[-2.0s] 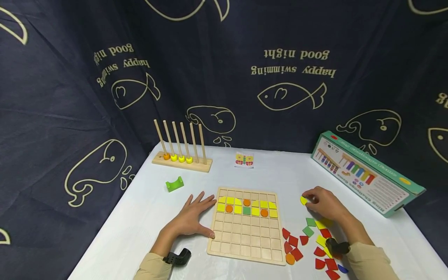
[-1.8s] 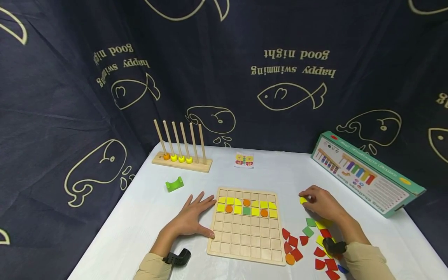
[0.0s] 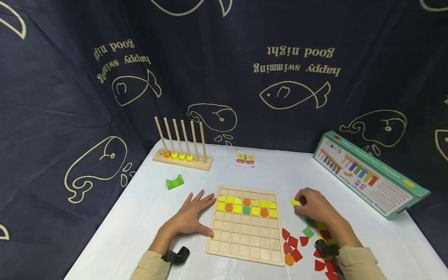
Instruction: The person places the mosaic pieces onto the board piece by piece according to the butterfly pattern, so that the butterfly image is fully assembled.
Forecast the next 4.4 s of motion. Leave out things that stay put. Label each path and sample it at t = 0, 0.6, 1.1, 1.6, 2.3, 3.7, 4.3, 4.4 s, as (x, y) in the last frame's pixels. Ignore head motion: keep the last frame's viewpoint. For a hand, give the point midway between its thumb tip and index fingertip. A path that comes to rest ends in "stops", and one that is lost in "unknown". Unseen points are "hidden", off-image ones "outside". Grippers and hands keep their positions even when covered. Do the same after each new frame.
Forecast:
yellow quarter-circle tile: (295, 202) (292, 202) (271, 200) (243, 208) (220, 213) stops
right hand: (295, 206) (291, 205) (271, 203) (242, 211) (219, 217) (250, 214) (295, 216) (304, 217)

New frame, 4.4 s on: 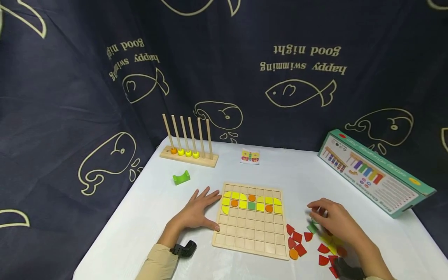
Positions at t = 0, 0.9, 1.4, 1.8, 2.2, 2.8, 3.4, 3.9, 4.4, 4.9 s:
yellow square tile: (326, 222) (326, 222) (325, 222) (325, 221) (323, 220) (305, 216) (278, 210) (260, 211) (248, 209) (234, 211)
right hand: (308, 213) (330, 225) (324, 225) (322, 225) (320, 224) (303, 219) (277, 212) (259, 212) (247, 211) (233, 212)

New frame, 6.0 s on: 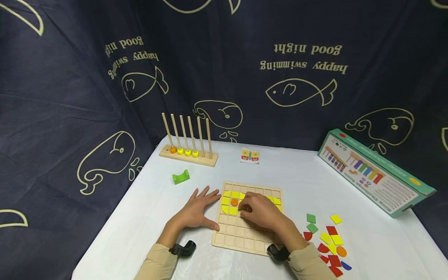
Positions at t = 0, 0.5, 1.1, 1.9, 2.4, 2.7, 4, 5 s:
yellow square tile: (326, 238) hidden hidden (323, 233) (319, 224) (315, 220) (315, 220) hidden
yellow quarter-circle tile: (333, 248) hidden hidden (329, 240) (327, 232) (324, 229) (265, 210) (278, 210)
right hand: (241, 214) (269, 213) (309, 224) (332, 240) (328, 237) (322, 234) (264, 214) (276, 213)

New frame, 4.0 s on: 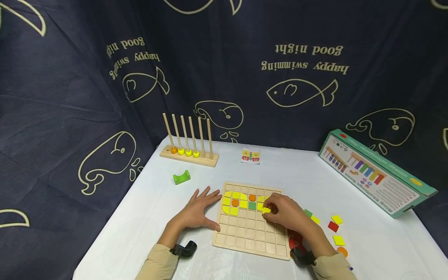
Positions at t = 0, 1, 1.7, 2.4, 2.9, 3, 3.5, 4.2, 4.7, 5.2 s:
yellow square tile: (315, 220) hidden hidden (315, 221) (294, 213) (286, 212) (260, 209) (243, 212) stops
yellow quarter-circle tile: (266, 210) (279, 210) (300, 208) stops
right hand: (265, 214) (277, 214) (299, 211) (315, 224) (293, 216) (286, 215) (261, 212) (244, 214) (248, 214) (278, 212)

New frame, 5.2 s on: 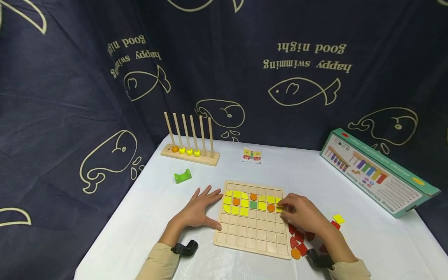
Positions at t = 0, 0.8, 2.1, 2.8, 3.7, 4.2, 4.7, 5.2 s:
green square tile: (306, 212) (305, 212) (256, 210) (253, 213) stops
yellow square tile: (339, 219) (339, 219) (339, 219) (339, 219) (339, 218) (339, 218) (337, 217) (315, 212)
right hand: (279, 212) (305, 216) (258, 212) (259, 214) (304, 213) (338, 222) (337, 221) (313, 214)

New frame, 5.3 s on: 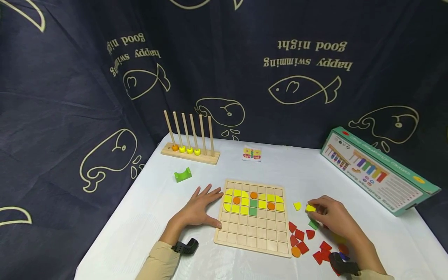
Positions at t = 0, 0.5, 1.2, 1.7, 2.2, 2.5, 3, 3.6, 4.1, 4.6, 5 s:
yellow square tile: (311, 208) (279, 206) (262, 213) stops
yellow square tile: (341, 238) (341, 238) (341, 238) (341, 238) (340, 238) (340, 237) (340, 237) (330, 229) (305, 221) (283, 216) (272, 215)
right hand: (308, 210) (278, 208) (260, 215) (268, 216) (290, 216) (313, 220) (338, 237) (330, 234) (303, 224) (282, 218) (273, 217)

